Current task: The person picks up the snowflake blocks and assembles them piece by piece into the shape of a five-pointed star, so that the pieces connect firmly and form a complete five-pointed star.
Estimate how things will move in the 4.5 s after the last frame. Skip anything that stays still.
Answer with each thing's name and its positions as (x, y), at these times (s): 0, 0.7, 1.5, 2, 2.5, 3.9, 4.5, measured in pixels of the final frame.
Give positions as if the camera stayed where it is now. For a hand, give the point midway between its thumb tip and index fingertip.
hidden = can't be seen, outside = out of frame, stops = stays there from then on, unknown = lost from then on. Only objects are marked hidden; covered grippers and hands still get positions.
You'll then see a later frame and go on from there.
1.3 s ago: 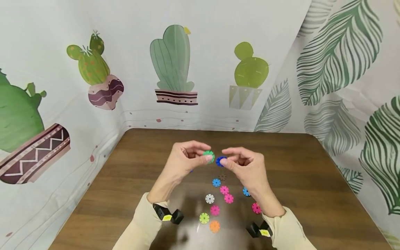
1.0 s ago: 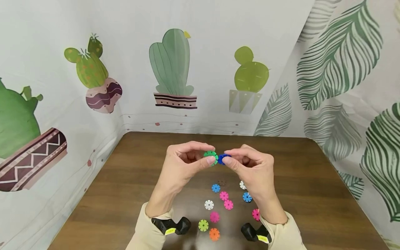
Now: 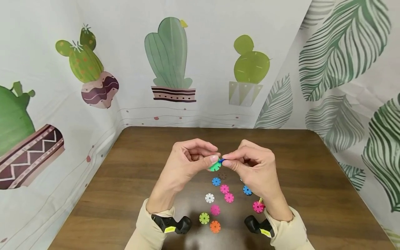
green snowflake block: (216, 165) (217, 162) (207, 147) (205, 145) (206, 145) (216, 156) (234, 151)
dark blue snowflake block: (222, 160) (220, 156) (211, 139) (208, 136) (209, 136) (221, 148) (238, 146)
light blue snowflake block: (216, 181) (216, 181) (216, 182) (217, 184) (214, 184) (222, 155) (241, 149)
left hand: (217, 155) (220, 153) (205, 141) (203, 140) (203, 140) (215, 151) (199, 143)
right hand: (224, 162) (224, 158) (214, 182) (218, 185) (215, 182) (225, 158) (240, 150)

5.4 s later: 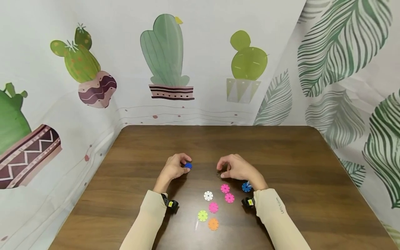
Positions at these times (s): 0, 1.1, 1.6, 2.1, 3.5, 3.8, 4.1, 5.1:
dark blue snowflake block: (188, 166) (203, 153) (210, 156) (209, 157) (204, 153) (203, 150) (197, 147) (207, 150)
brown snowflake block: (220, 174) (217, 158) (221, 150) (219, 156) (215, 150) (213, 146) (207, 141) (214, 142)
white snowflake block: (208, 196) (208, 196) (208, 196) (208, 196) (207, 197) (208, 198) (207, 188) (217, 149)
left hand: (191, 167) (204, 150) (212, 150) (211, 152) (209, 149) (207, 145) (202, 141) (207, 147)
right hand: (221, 173) (216, 160) (225, 153) (225, 157) (205, 194) (207, 199) (207, 190) (220, 152)

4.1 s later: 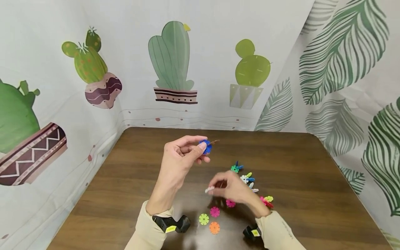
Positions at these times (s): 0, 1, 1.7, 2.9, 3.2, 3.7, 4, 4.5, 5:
dark blue snowflake block: (206, 147) (213, 152) (215, 151) (248, 199) (234, 185) (223, 169) (219, 163) (216, 159) (210, 155)
brown snowflake block: (214, 142) (219, 144) (221, 144) hidden hidden hidden hidden hidden (218, 157)
white snowflake block: (209, 190) (223, 150) (222, 150) (255, 200) (242, 188) (231, 177) (227, 171) (224, 167) (220, 164)
pink snowflake block: (227, 190) (227, 190) (227, 190) (227, 190) (227, 190) (227, 190) (227, 190) (227, 191) (235, 157)
left hand: (207, 143) (212, 148) (214, 148) (214, 150) (233, 178) (232, 169) (227, 162) (224, 158) (219, 154)
right hand: (210, 192) (225, 153) (225, 155) (256, 204) (244, 192) (233, 180) (233, 178) (226, 189) (241, 153)

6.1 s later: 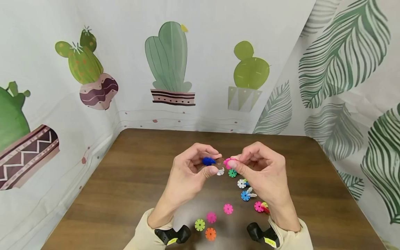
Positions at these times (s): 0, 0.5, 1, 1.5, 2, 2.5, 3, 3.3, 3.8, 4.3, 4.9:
green snowflake block: (233, 173) (233, 173) (233, 173) (233, 173) (230, 175) (225, 178) (225, 176) (225, 176) (221, 168) (232, 168) (234, 152)
dark blue snowflake block: hidden hidden hidden hidden (233, 169) (232, 171) (230, 172) (228, 169) (226, 163) (228, 162) (226, 157)
light blue snowflake block: (237, 171) (237, 171) (237, 171) (237, 171) (235, 170) (232, 175) (232, 176) (230, 172) (228, 165) (236, 166) (234, 160)
dark blue snowflake block: (209, 161) (208, 156) (200, 158) (182, 149) (182, 150) (183, 151) (183, 150) (184, 151) (184, 151) (198, 159) (198, 159)
brown snowflake block: (219, 165) (217, 158) (209, 159) (191, 150) (192, 151) (192, 151) (192, 151) (194, 152) (194, 152) (208, 162) (208, 161)
white snowflake block: (220, 171) (216, 165) (204, 165) (187, 156) (188, 157) (188, 156) (188, 156) (189, 156) (189, 156) (202, 165) (203, 166)
pink snowflake block: (229, 164) (227, 156) (218, 157) (201, 146) (202, 147) (202, 148) (202, 147) (204, 148) (204, 149) (218, 160) (217, 160)
left hand: (219, 162) (221, 159) (220, 158) (203, 147) (203, 148) (203, 148) (204, 147) (205, 148) (205, 148) (218, 160) (220, 160)
right hand: (236, 164) (234, 160) (230, 155) (232, 160) (231, 170) (228, 175) (229, 168) (227, 174) (226, 164) (241, 161) (236, 152)

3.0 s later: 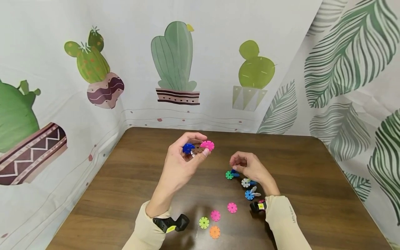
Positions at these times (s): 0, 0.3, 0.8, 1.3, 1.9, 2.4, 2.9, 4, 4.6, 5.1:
green snowflake block: (229, 175) (229, 175) (226, 167) (241, 169) (242, 152) (240, 149) (240, 147) (230, 159) (219, 159) (199, 157)
dark blue snowflake block: (234, 172) (233, 168) (231, 162) (234, 161) (231, 156) (231, 154) (230, 153) (232, 163) (224, 163) (209, 155)
light blue snowflake block: (236, 175) (235, 171) (232, 164) (241, 163) (239, 158) hidden hidden (235, 157) (225, 157) (207, 148)
dark blue snowflake block: (188, 149) (190, 149) (190, 149) (203, 157) (204, 157) (204, 156) (204, 157) (235, 173) (227, 177) (215, 161)
brown snowflake block: (198, 149) (199, 151) (199, 150) (213, 160) (213, 160) (213, 159) (213, 159) hidden hidden hidden
white snowflake block: (193, 154) (194, 155) (195, 154) (208, 164) (208, 164) (208, 163) (208, 164) (244, 173) (236, 172) (224, 158)
pink snowflake block: (208, 146) (209, 146) (209, 147) (223, 158) (223, 158) (222, 157) (222, 156) hidden (231, 164) (217, 154)
left hand: (209, 146) (210, 146) (210, 147) (223, 158) (225, 159) (224, 157) (226, 156) (230, 159) (223, 159) (204, 146)
right hand: (233, 167) (231, 173) (231, 163) (246, 159) (241, 151) (238, 148) (237, 148) (240, 152) (243, 151) (234, 205)

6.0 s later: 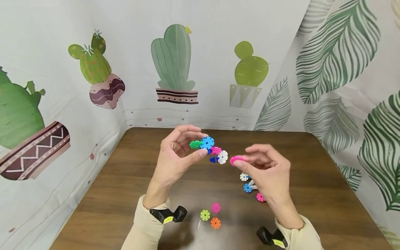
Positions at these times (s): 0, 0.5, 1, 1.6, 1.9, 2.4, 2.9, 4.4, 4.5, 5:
green snowflake block: (196, 145) (205, 152) (208, 151) (208, 150) (206, 151) (199, 153) (192, 155) (199, 158) (201, 160) hidden
dark blue snowflake block: (209, 151) (218, 160) (221, 160) (220, 157) (219, 156) (219, 166) (202, 153) (208, 158) (209, 159) (212, 163)
light blue snowflake block: (208, 144) (216, 153) (219, 152) (219, 150) (216, 150) (216, 163) (199, 149) (205, 154) (206, 157) (211, 160)
dark blue snowflake block: (214, 160) (216, 168) (220, 168) (222, 163) (220, 165) (236, 169) (226, 155) (229, 161) (229, 163) (227, 165)
brown snowflake block: hidden hidden hidden hidden hidden hidden (219, 152) (224, 158) (224, 160) (224, 164)
white snowflake block: (223, 157) (226, 167) (231, 166) (232, 163) (229, 162) (239, 168) (224, 150) (229, 157) (229, 160) (230, 163)
pink snowflake block: (216, 151) (223, 160) (227, 159) (227, 156) (225, 156) (228, 163) (211, 149) (216, 154) (218, 156) (221, 160)
pink snowflake block: (237, 160) (232, 148) (231, 144) (229, 142) (225, 142) (220, 150) (199, 136) (209, 142) (212, 143) (219, 145)
white, lime and blue snowflake cluster: (245, 177) (245, 177) (245, 177) (245, 177) (245, 177) (245, 177) (245, 177) (242, 142) (233, 144) (231, 145)
left hand: (205, 142) (214, 150) (217, 150) (217, 149) (216, 149) (218, 154) (197, 142) (207, 146) (209, 148) (215, 154)
right hand: (242, 159) (237, 148) (236, 147) (232, 145) (234, 143) (232, 146) (233, 181) (241, 137) (235, 136) (232, 138)

